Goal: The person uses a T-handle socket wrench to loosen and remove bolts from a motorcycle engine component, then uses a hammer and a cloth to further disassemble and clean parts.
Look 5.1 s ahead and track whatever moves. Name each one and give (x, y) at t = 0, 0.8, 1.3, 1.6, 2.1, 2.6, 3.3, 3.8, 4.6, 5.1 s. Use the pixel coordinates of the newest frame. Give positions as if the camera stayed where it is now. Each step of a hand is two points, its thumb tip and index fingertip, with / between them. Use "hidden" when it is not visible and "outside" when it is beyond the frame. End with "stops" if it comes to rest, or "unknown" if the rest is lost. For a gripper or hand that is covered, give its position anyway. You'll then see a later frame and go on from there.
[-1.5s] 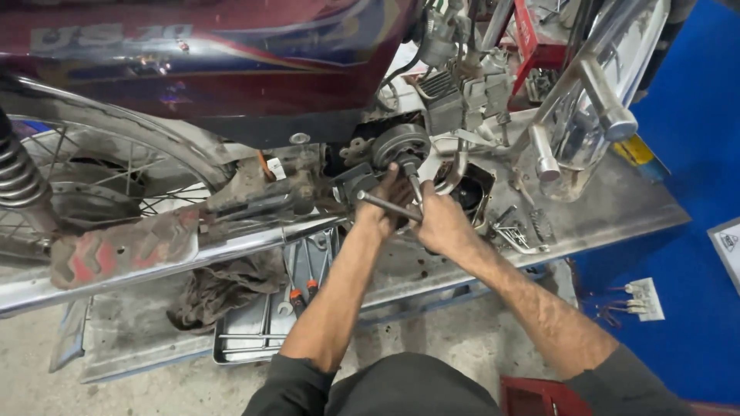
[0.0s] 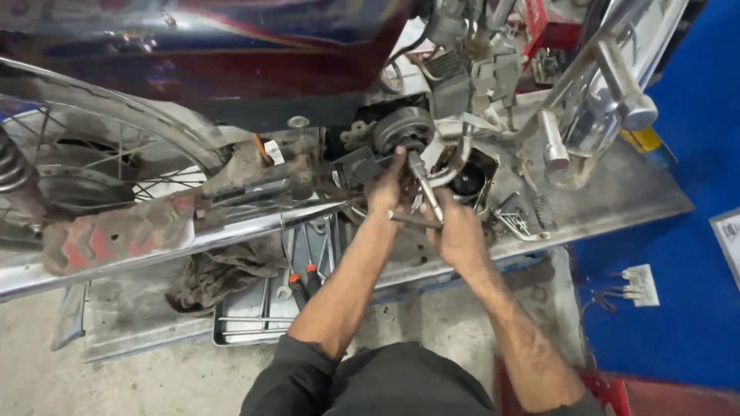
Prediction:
T-handle socket wrench: (430, 214) (451, 228) (452, 218) (451, 219) (441, 213) (434, 208) (434, 211) (437, 199) (461, 239) (446, 211)
left hand: (403, 145)/(406, 159) (396, 151)/(408, 163) (398, 153)/(409, 165) (396, 149)/(403, 160) (386, 152)/(399, 161) (385, 150)/(400, 161) (385, 152)/(399, 164) (382, 152)/(397, 164) (380, 152)/(395, 164) (379, 151)/(387, 164)
right hand: (424, 212)/(429, 206) (442, 233)/(436, 237) (444, 226)/(439, 229) (439, 219)/(434, 222) (426, 208)/(422, 214) (427, 208)/(421, 214) (422, 208)/(423, 211) (427, 196)/(430, 198) (442, 232)/(428, 237) (415, 198)/(405, 206)

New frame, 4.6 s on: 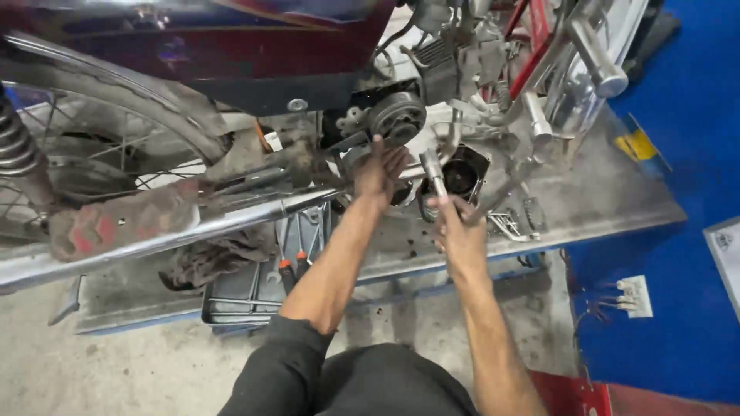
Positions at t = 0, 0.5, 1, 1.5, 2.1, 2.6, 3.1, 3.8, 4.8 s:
T-handle socket wrench: (460, 206) (444, 183) (444, 175) (447, 175) (448, 175) (448, 174) (448, 176) (453, 170) (456, 168)
left hand: (379, 133)/(392, 146) (378, 131)/(385, 146) (377, 131)/(389, 148) (378, 133)/(390, 149) (295, 176)/(288, 166) (297, 162)/(261, 141) (303, 173)/(275, 147) (306, 169)/(275, 148) (438, 190)/(436, 171)
right hand: (442, 200)/(429, 206) (414, 171)/(405, 180) (410, 158)/(401, 162) (411, 158)/(404, 165) (409, 161)/(400, 168) (413, 163)/(403, 167) (412, 163)/(402, 167) (414, 163)/(407, 167) (496, 120)/(450, 153)

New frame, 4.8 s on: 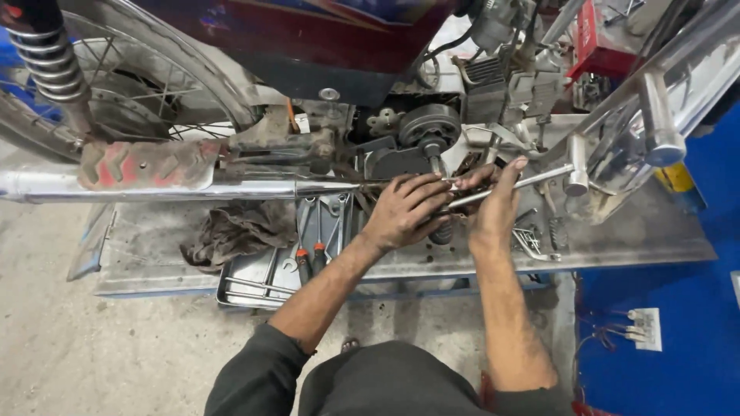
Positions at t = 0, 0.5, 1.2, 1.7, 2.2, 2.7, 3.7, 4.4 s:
T-handle socket wrench: (472, 199) (482, 188) (521, 174) (527, 173) (521, 165) (525, 160) (495, 186) (486, 193)
left hand: (449, 216)/(452, 196) (470, 208)/(458, 200) (489, 196)/(473, 201) (484, 210)/(472, 207) (491, 201)/(482, 205) (450, 162)/(437, 166) (428, 142)/(440, 154) (426, 139)/(435, 155)
right hand: (527, 161)/(470, 182) (573, 129)/(524, 171) (632, 103)/(591, 158) (622, 109)/(584, 169) (591, 103)/(582, 163) (611, 96)/(586, 153) (586, 138)/(556, 172) (567, 157)/(542, 193)

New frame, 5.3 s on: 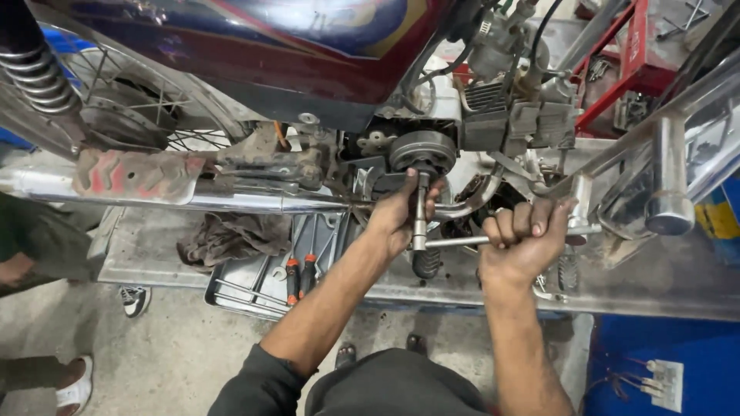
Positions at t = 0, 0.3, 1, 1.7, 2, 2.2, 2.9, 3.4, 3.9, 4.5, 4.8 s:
T-handle socket wrench: (460, 242) (456, 247) (443, 248) (391, 312) (365, 313) (350, 295) (296, 264) stops
dirty grey-brown cloth: (231, 238) (231, 238) (231, 238) (231, 238) (231, 238) (231, 238) (285, 249) (314, 262) (277, 267) (304, 267) (301, 260)
left hand: (414, 170)/(426, 184) (412, 169)/(424, 183) (414, 168)/(433, 187) (381, 224)/(389, 228) (352, 269)/(350, 267) (332, 276)/(329, 273) (261, 234)/(266, 237) (280, 264)/(307, 260) (258, 255)/(255, 251) (251, 262)/(278, 265) (258, 254)/(260, 255)
right hand: (568, 200)/(539, 234) (558, 214)/(530, 240) (403, 231)/(406, 228) (364, 301)/(378, 286) (335, 313)/(349, 301) (322, 292)/(334, 287) (271, 262)/(283, 228) (332, 237)/(335, 239) (241, 275)/(252, 278) (300, 236)/(304, 242) (315, 225)/(334, 230)

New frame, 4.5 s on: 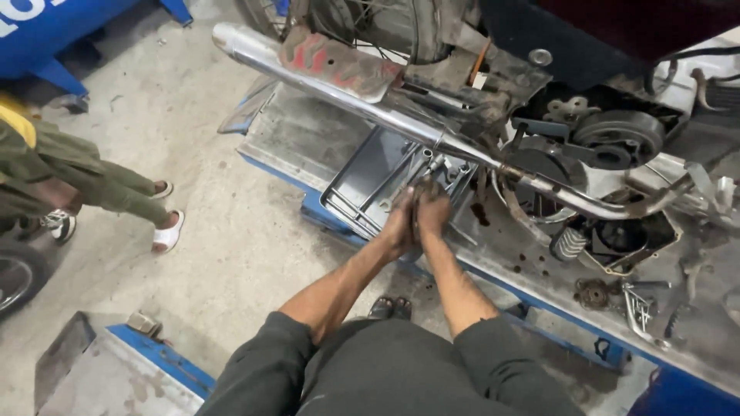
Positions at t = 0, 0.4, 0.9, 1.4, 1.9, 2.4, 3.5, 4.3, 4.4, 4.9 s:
dirty grey-brown cloth: (421, 206) (418, 198) (391, 196) (370, 196) (366, 210) (368, 190) (331, 163) hidden hidden hidden
left hand: (398, 179)/(409, 192) (412, 173)/(396, 177) (405, 169)/(400, 175) (378, 173)/(378, 180) (385, 163)/(408, 201) (396, 189)/(393, 201) (245, 104)/(250, 110) (123, 17)/(132, 27) (111, 9)/(121, 19) outside
right hand: (430, 175)/(427, 183) (443, 171)/(449, 185) (395, 183)/(404, 174) (363, 201)/(369, 184) (379, 185)/(389, 181) (382, 170)/(389, 174) (251, 114)/(270, 122) (124, 2)/(137, 7) outside outside

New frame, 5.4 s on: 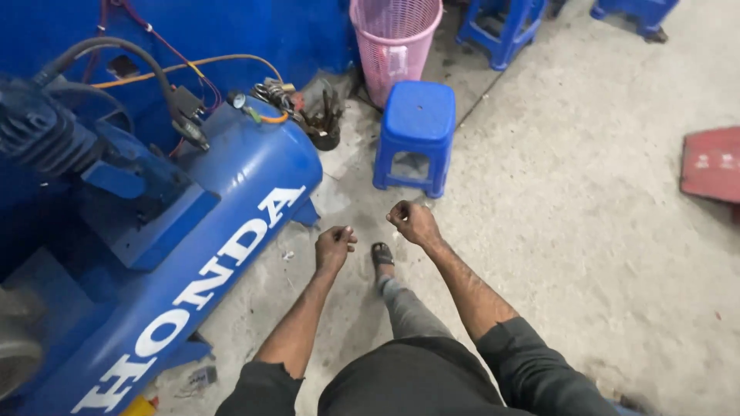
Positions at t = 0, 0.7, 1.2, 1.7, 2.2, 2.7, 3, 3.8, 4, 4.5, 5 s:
left hand: (348, 228)/(350, 230) (332, 115)/(334, 119) (333, 111)/(335, 113) (324, 117)/(322, 117) (315, 124)/(314, 125) (310, 127)/(313, 135) (311, 113)/(307, 118) (306, 119)/(310, 126) (305, 123)/(309, 129) (303, 121)/(305, 123) (306, 116)/(299, 118)
right hand: (391, 217)/(392, 216) (346, 110)/(346, 109) (336, 97)/(337, 98) (319, 109)/(320, 111) (302, 115)/(303, 115) (312, 124)/(312, 121) (309, 120)/(305, 117) (312, 120)/(314, 118) (325, 119)/(324, 119) (328, 116)/(330, 115) (330, 93)/(333, 93)

